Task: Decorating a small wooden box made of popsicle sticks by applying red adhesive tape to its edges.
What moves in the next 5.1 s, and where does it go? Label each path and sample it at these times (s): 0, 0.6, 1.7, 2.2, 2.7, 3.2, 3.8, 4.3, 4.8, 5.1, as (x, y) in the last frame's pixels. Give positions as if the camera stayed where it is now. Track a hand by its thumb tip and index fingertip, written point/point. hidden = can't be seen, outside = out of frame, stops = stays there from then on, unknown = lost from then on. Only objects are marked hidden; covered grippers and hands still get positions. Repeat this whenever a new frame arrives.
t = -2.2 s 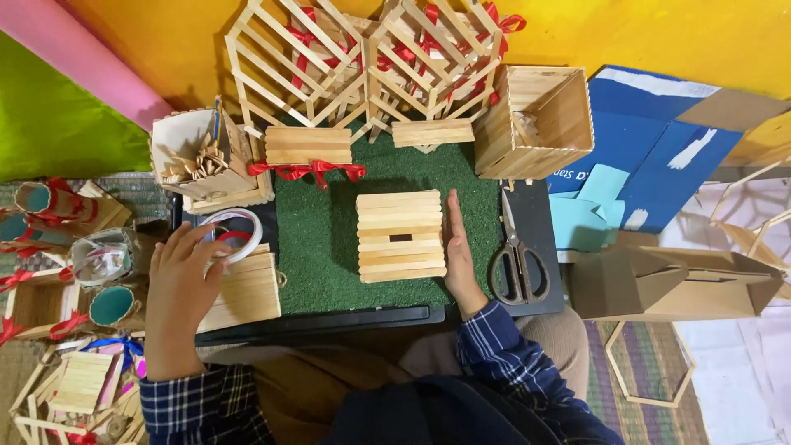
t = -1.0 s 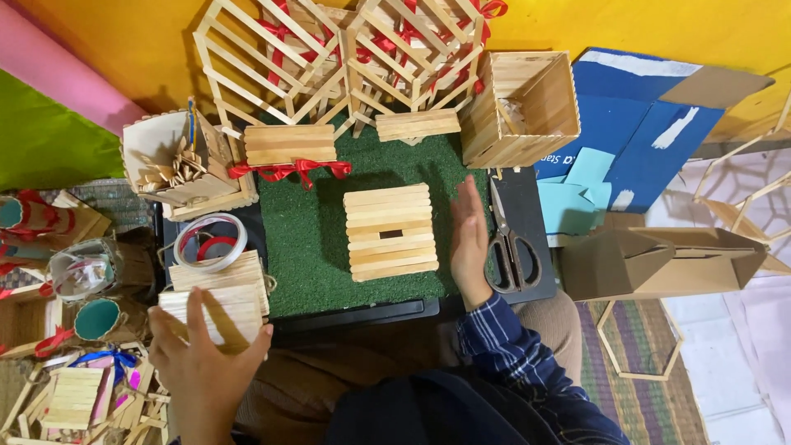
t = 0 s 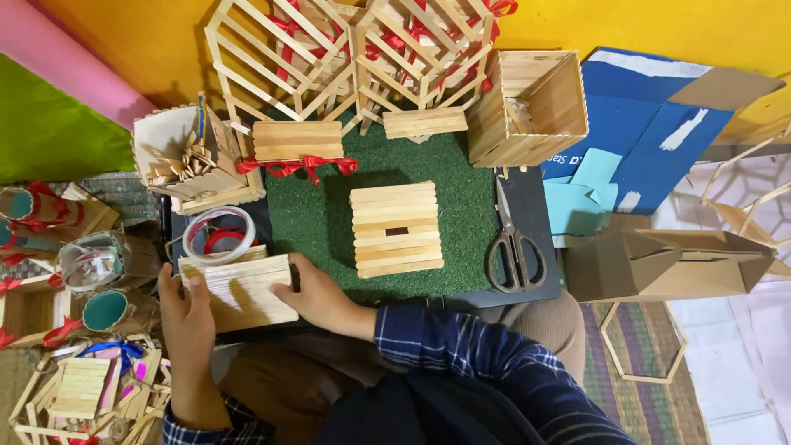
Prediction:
popsicle-stick panel: (241, 294) (241, 297) (244, 292) (250, 294) (251, 293) (252, 293) (257, 298) (260, 294) (258, 292) (256, 298)
popsicle-stick panel with twine: hidden hidden (194, 303) (204, 305) (206, 306) hidden hidden hidden hidden (216, 313)
white tape roll: (219, 235) (219, 235) (199, 238) (194, 237) (224, 240) stops
red ribbon tape roll: (225, 244) (225, 244) (196, 245) (181, 277) (174, 283) (213, 275) (273, 261) (302, 237) (461, 183) (437, 190)
left hand: (191, 276)/(164, 264) (186, 277)/(188, 259) (211, 275)/(187, 239) (217, 287)/(188, 253) (193, 293)/(185, 265) (233, 294)/(209, 256) (287, 274)/(266, 242) (281, 296)/(228, 234) (282, 297)/(226, 231) (321, 269)/(327, 248)
right hand: (272, 288)/(284, 263) (264, 280)/(273, 252) (273, 270)/(271, 264) (276, 270)/(275, 262) (278, 269)/(275, 263) (278, 280)/(288, 237) (285, 258)/(274, 226) (302, 246)/(301, 204) (472, 191)/(488, 145) (444, 193)/(460, 155)

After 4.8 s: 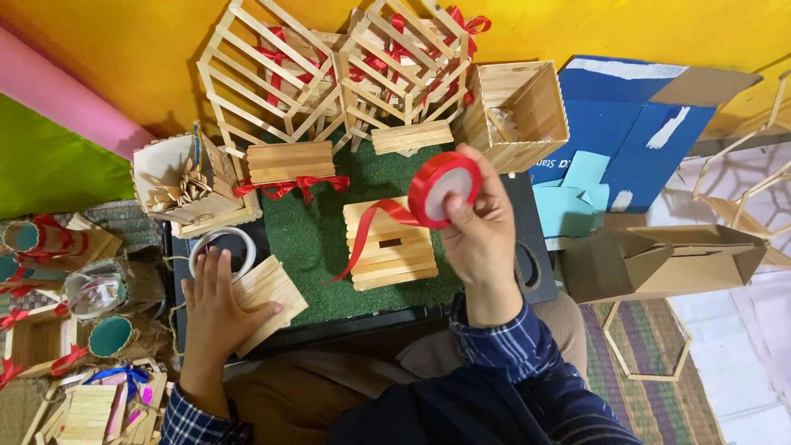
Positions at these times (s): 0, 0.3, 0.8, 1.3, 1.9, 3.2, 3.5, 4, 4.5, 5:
red ribbon tape roll: (445, 190) (424, 199) (396, 223) (385, 247) (372, 238) (386, 260) (384, 235) (375, 250) (320, 250) (302, 244)
left hand: (282, 311)/(224, 250) (317, 280)/(321, 260) (379, 232)/(375, 204) (381, 245)/(384, 220) (371, 246)/(367, 222) (373, 259)/(385, 237) (362, 243)/(363, 220) (364, 249)/(366, 235) (319, 240)/(324, 229) (296, 229)/(300, 221)
right hand: (455, 197)/(468, 152) (430, 200)/(443, 163) (396, 228)/(414, 198) (393, 234)/(385, 219) (426, 205)/(422, 199) (396, 242)/(390, 235) (410, 232)/(410, 220) (401, 244)/(397, 227) (485, 189)/(473, 172) (500, 181)/(495, 172)

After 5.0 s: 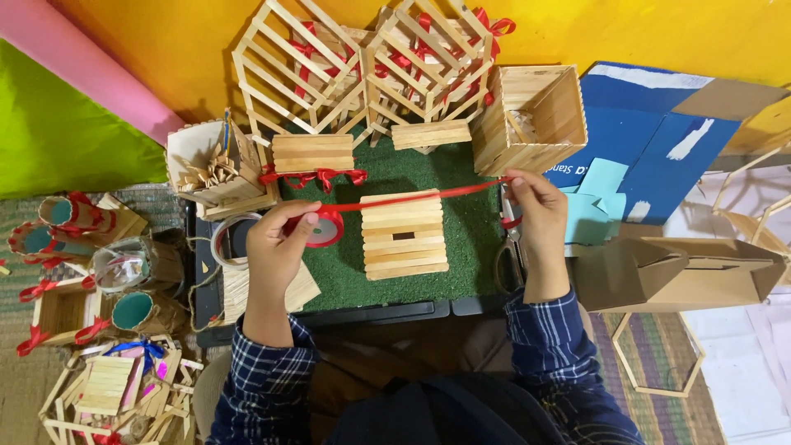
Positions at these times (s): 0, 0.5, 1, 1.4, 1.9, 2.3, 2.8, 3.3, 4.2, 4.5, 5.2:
red ribbon tape roll: (320, 227) (328, 229) (370, 253) (324, 229) (284, 219) (283, 218) (292, 227) (300, 235) stops
left hand: (315, 213)/(319, 206) (328, 221)/(334, 214) (376, 254)/(384, 251) (319, 219)/(327, 213) (283, 210)/(286, 201) (297, 212)/(298, 205) (324, 212)/(319, 184) (387, 244)/(394, 242) (398, 250)/(395, 237) (374, 219)/(367, 217) (366, 213)/(365, 204)
right hand: (516, 180)/(510, 171) (485, 203)/(482, 182) (405, 257)/(391, 243) (454, 223)/(446, 208) (479, 208)/(471, 192) (503, 192)/(492, 181) (463, 218)/(457, 197) (418, 247)/(410, 224) (402, 265)/(415, 218) (378, 283)/(377, 254) (366, 301)/(357, 286)

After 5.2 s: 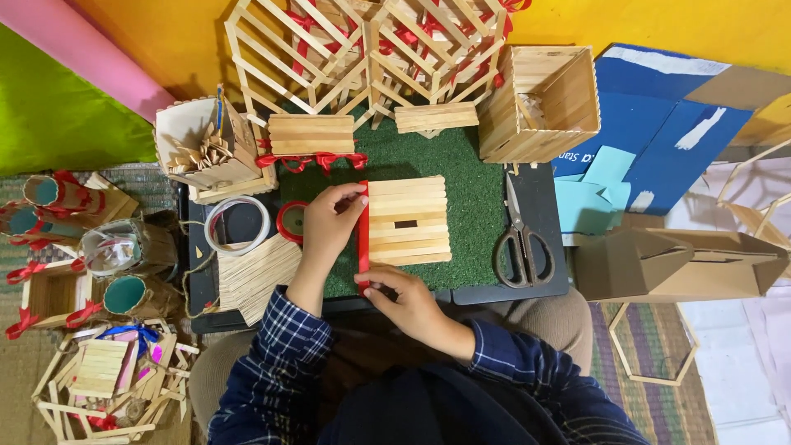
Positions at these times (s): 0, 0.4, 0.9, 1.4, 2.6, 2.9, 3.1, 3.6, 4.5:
left hand: (365, 199)/(364, 189) (367, 201)/(363, 193) (368, 200)/(361, 190) (367, 199)/(366, 191) (362, 212)/(365, 198) (368, 228)/(372, 206) (367, 230)/(371, 207) (366, 227)/(371, 205) (365, 223)/(369, 198)

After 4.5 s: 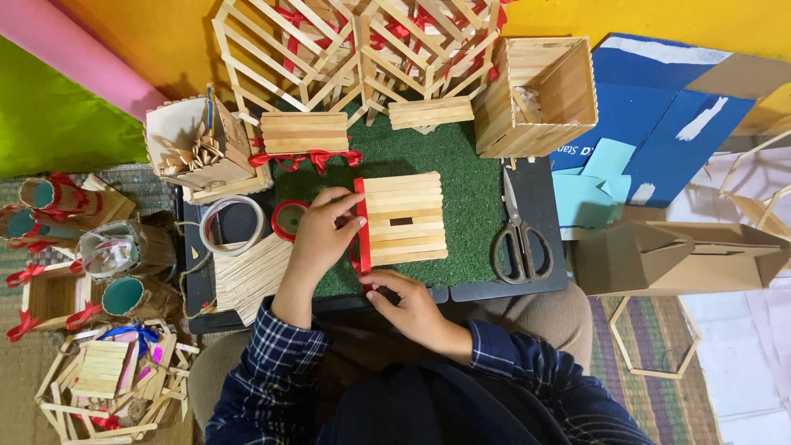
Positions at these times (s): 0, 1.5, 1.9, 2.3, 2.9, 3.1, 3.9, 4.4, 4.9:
left hand: (361, 221)/(364, 195) (367, 248)/(364, 196) stops
right hand: (370, 293)/(360, 279) (369, 295)/(359, 281) (426, 287)/(421, 278) (507, 248)/(535, 239) (522, 260)/(504, 244) (518, 268)/(503, 250) (487, 262)/(515, 232) (483, 261)/(519, 219) (484, 255)/(524, 218)

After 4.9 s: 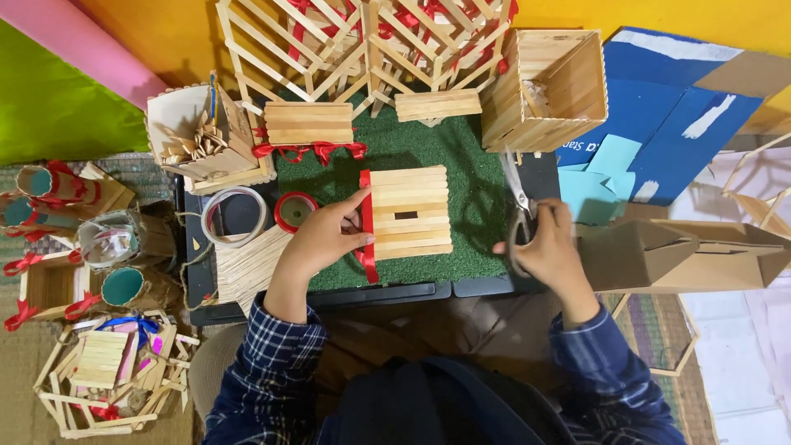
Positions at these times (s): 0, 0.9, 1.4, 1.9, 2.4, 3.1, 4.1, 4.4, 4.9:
left hand: (373, 241)/(367, 189) (369, 241)/(366, 188) (371, 242)/(368, 188) (377, 234)/(356, 178) (494, 195)/(486, 181) (498, 221)/(496, 221) (358, 229)/(351, 217) (354, 218)/(355, 207) (365, 212)/(366, 196)
right hand: (489, 251)/(529, 214) (492, 249)/(519, 211) (509, 247)/(502, 220) (498, 250)/(501, 222) (502, 258)/(497, 226) (507, 244)/(510, 222) (508, 230)/(517, 226) (508, 230)/(517, 226) (500, 233)/(509, 228)

